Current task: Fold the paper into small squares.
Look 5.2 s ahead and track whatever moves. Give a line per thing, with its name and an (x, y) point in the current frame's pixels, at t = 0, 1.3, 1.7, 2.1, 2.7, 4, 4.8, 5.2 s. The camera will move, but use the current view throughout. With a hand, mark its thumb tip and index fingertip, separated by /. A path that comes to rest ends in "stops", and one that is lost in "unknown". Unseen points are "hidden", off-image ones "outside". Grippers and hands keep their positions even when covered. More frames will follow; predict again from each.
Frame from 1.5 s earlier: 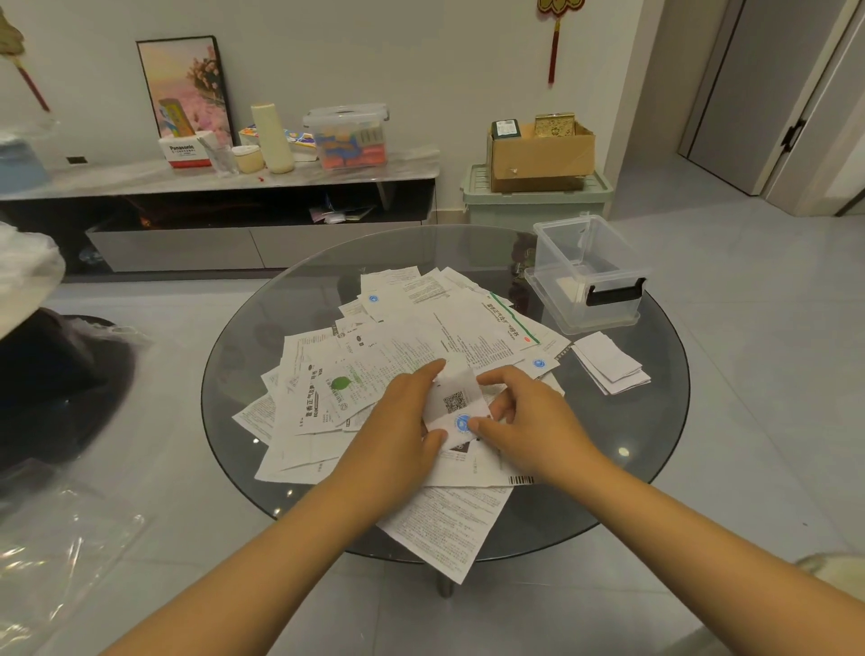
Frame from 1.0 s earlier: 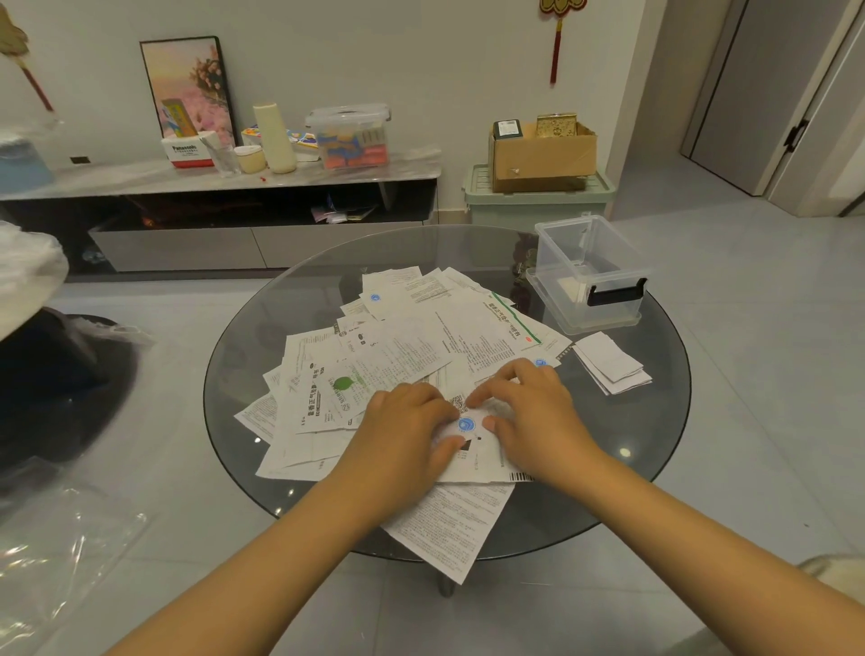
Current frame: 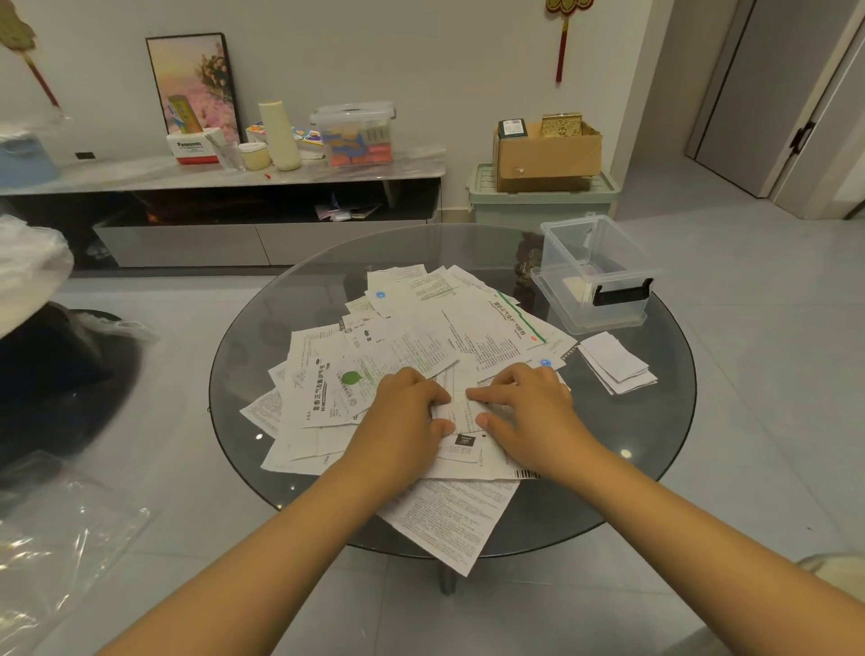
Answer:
white leaflet with QR code and blue dot: (459, 404) (590, 344) (598, 353) (598, 353) (602, 353) (594, 352) stops
white leaflet with green leaf logo: (389, 356) (389, 356) (389, 356) (389, 356) (389, 356) (476, 406) (460, 423) (463, 415)
left hand: (455, 411)/(452, 384) (505, 336)/(516, 336) (479, 347)/(507, 349) (481, 347)/(509, 351) (476, 337)/(506, 342) (450, 395)/(475, 395) (456, 418)/(459, 381) (458, 407)/(449, 423)
right hand: (471, 401)/(460, 374) (603, 339)/(594, 324) (616, 352)/(608, 339) (590, 361)/(604, 345) (581, 360)/(598, 320) (494, 408)/(498, 408) (466, 432)/(457, 401) (474, 406)/(469, 408)

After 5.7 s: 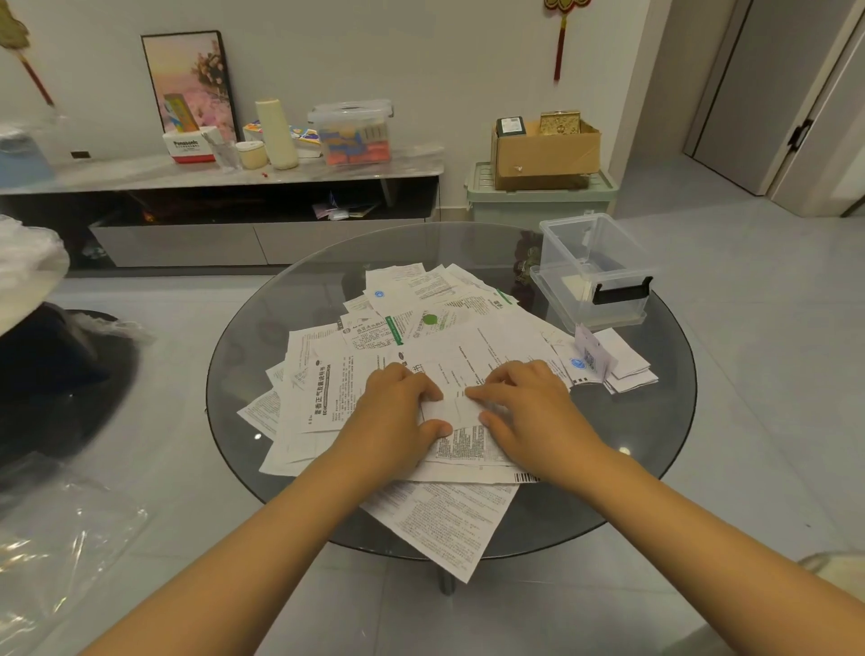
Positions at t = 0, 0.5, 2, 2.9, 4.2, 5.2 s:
white leaflet with green leaf logo: (456, 406) (471, 406) (572, 355) (620, 347) (607, 351) (607, 351)
small white printed leaflet: (461, 445) (461, 445) (461, 445) (461, 445) (485, 442) (472, 435)
left hand: (452, 418)/(443, 384) (470, 411)/(459, 403) (539, 354)/(521, 324) (500, 389)/(507, 382) (465, 424)/(484, 420) (465, 450)/(474, 411)
right hand: (474, 400)/(459, 373) (475, 407)/(481, 392) (592, 353)/(593, 358) (619, 340)/(622, 319) (491, 477)/(484, 442) (497, 423)/(472, 386)

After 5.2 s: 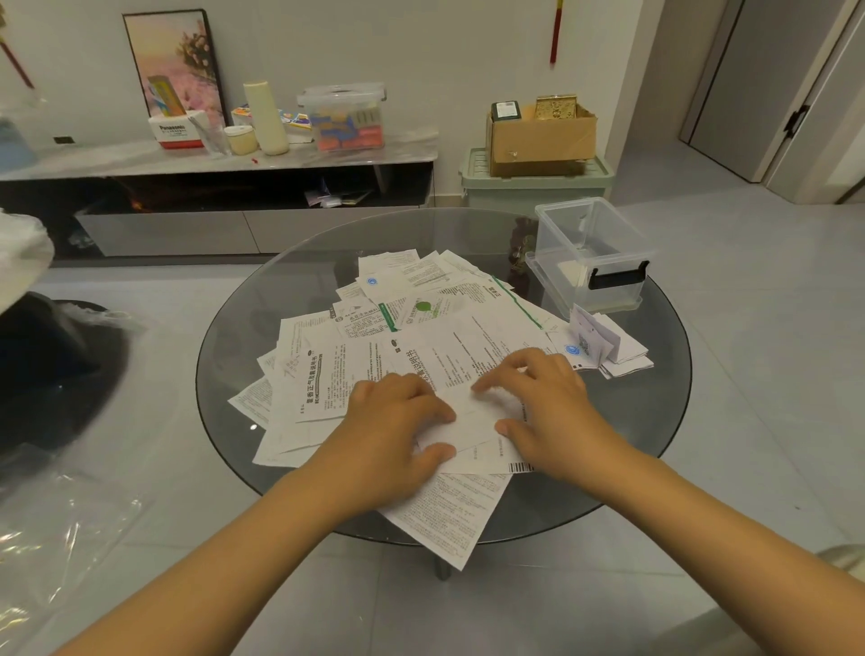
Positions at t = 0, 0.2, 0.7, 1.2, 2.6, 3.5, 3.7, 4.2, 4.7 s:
small white printed leaflet: (466, 421) (459, 426) (458, 414) (461, 417) (489, 371) (593, 329) (610, 326) (620, 326) (619, 337)
left hand: (459, 436)/(468, 397) (465, 436)/(462, 395) (435, 401)/(427, 413) (436, 416)/(441, 413) (482, 352)/(486, 349) (580, 334)/(595, 308) (584, 357)/(560, 307) (585, 356)/(577, 322) (603, 355)/(597, 307)
right hand: (492, 408)/(467, 372) (466, 443)/(453, 399) (472, 405)/(472, 392) (478, 406)/(463, 383) (496, 374)/(487, 366) (601, 318)/(589, 312) (620, 322)/(610, 304) (626, 319)/(616, 303) (646, 335)/(621, 322)

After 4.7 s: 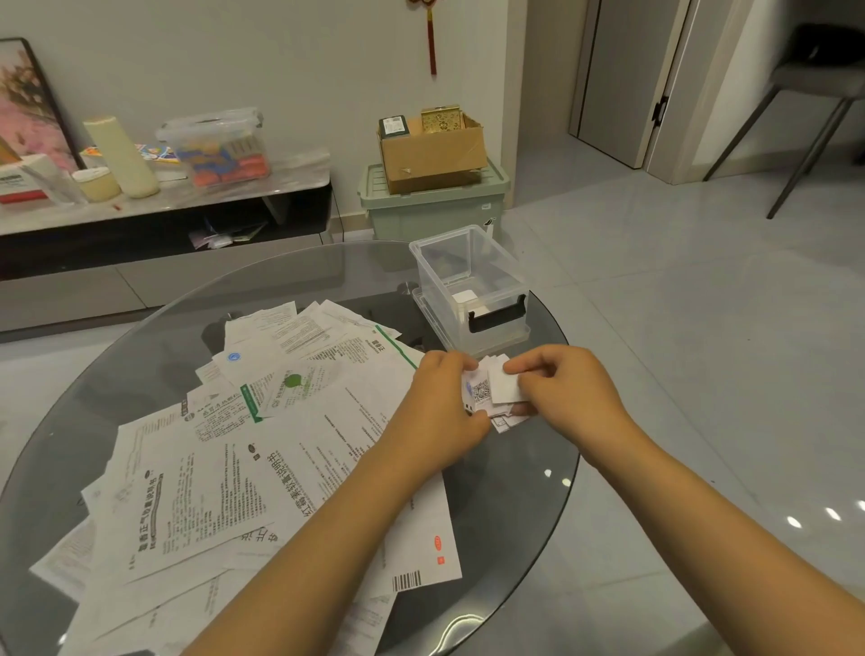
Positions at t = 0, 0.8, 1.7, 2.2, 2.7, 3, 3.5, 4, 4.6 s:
stack of folded white papers: (506, 415) (494, 399) (497, 397) (493, 408) (488, 404) (484, 392) (501, 407) stops
left hand: (492, 407)/(480, 353) (520, 413)/(509, 370) (490, 412)/(489, 354) (499, 434)/(488, 352) (501, 433)/(494, 357) (485, 382)/(472, 327) (486, 396)/(505, 386) (495, 403)/(505, 380) (489, 395)/(496, 384)
right hand: (532, 377)/(505, 367) (528, 382)/(505, 371) (497, 394)/(505, 361) (493, 424)/(498, 392) (487, 421)/(487, 390) (478, 396)/(499, 351) (497, 396)/(489, 397) (503, 407)/(502, 386) (512, 403)/(508, 393)

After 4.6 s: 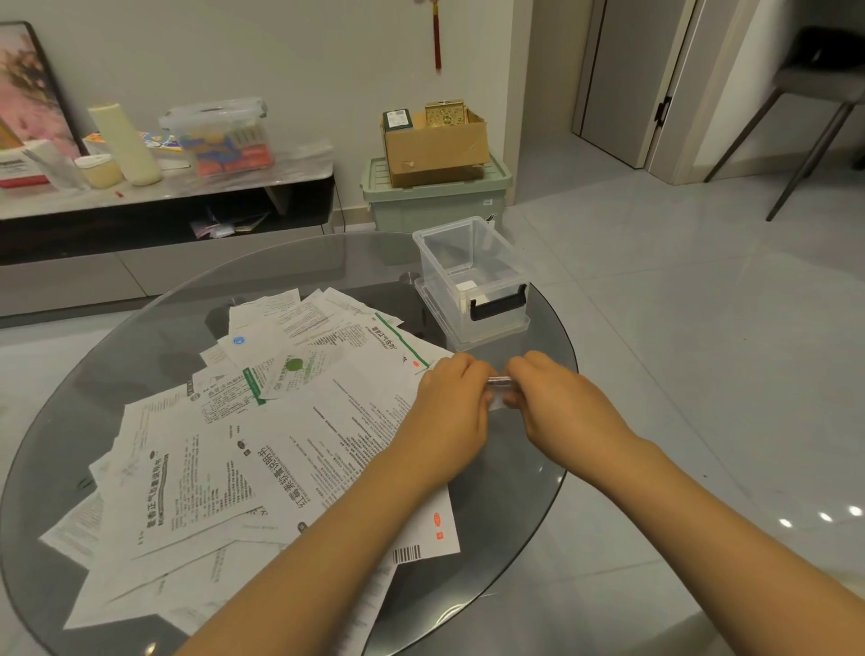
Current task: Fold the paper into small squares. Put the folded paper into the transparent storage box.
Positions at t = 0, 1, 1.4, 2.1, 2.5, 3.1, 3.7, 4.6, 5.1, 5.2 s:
stack of folded white papers: (500, 387) (476, 279) (489, 293) (492, 295) (477, 295) stops
large white printed leaflet: (337, 426) (337, 426) (337, 426) (337, 426) (337, 426) (381, 410) (354, 464) (339, 466) (350, 478) (352, 484)
left hand: (489, 380)/(496, 370) (470, 243)/(484, 251) (492, 287)/(492, 284) (491, 281)/(490, 266) (473, 248)/(469, 251) (378, 432)/(368, 416) (356, 481)/(350, 451) (296, 505)/(258, 419) (313, 537)/(309, 505) (330, 535)/(325, 529)
right hand: (511, 388)/(507, 379) (495, 300)/(518, 254) (502, 301)/(523, 249) (498, 303)/(527, 250) (500, 303)/(512, 248) (409, 411)/(400, 361) (343, 492)/(346, 467) (381, 478)/(389, 443) (382, 495)/(367, 500) (381, 504)/(366, 504)

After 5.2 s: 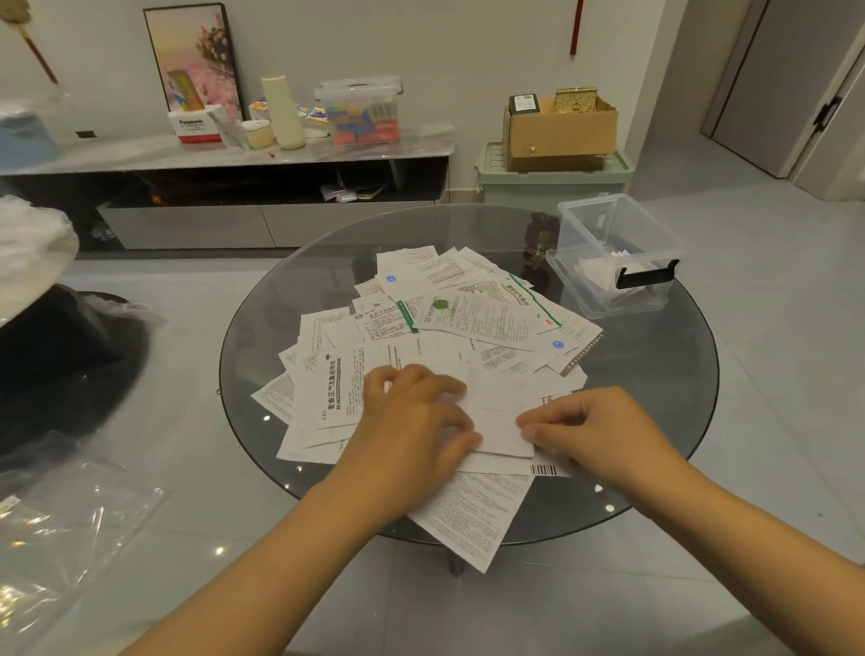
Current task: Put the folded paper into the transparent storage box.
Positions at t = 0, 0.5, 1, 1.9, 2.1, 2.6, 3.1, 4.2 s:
large white printed leaflet: (484, 413) (488, 428) (470, 417) (470, 432) (472, 435) (480, 435) (479, 397) (499, 392)
left hand: (480, 439)/(471, 436) (459, 423)/(471, 418) (445, 434)/(432, 367) (451, 457)/(465, 430) (461, 466)/(469, 431) (477, 463)/(479, 424) (460, 402)/(462, 362) (510, 394)/(496, 398)
right hand: (523, 425)/(512, 422) (497, 437)/(475, 408) (472, 419)/(483, 394) (464, 472)/(456, 427) (475, 466)/(462, 429) (490, 458)/(477, 434) (492, 399)/(482, 361) (517, 393)/(513, 397)

